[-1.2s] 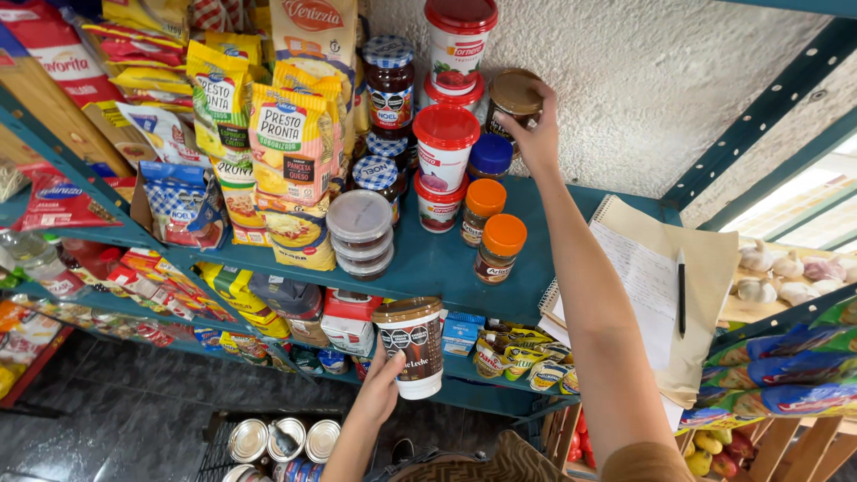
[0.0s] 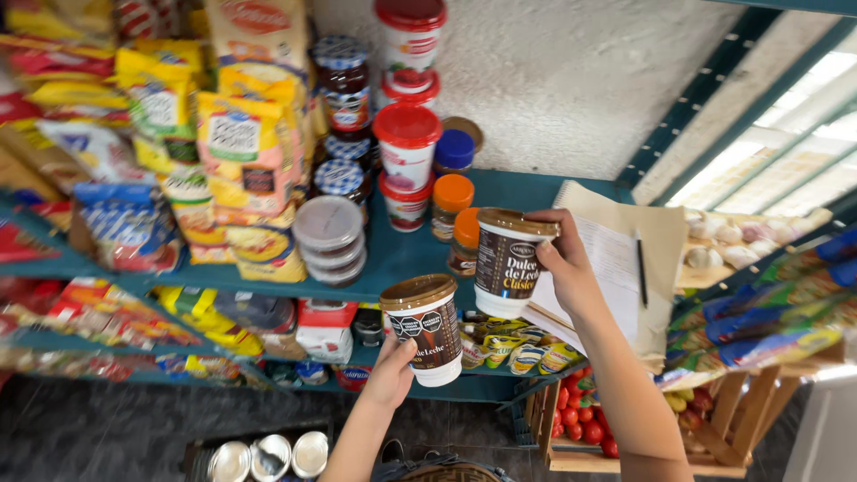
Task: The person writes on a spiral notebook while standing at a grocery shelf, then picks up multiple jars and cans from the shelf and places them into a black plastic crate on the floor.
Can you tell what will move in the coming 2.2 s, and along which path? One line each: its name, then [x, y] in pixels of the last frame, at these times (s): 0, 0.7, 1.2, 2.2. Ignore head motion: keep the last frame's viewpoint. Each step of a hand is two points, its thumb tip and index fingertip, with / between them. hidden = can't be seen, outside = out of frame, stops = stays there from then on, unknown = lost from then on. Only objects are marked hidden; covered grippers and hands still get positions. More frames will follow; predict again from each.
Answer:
brown and white dulce de leche tub with black warning labels: [424, 329] outside outside outside
brown and white Dulce de Leche Clásico tub: [510, 262] [302, 388] outside outside
left hand: [417, 349]/[423, 320] outside outside outside
right hand: [543, 250]/[534, 231] [309, 349]/[298, 341] outside outside

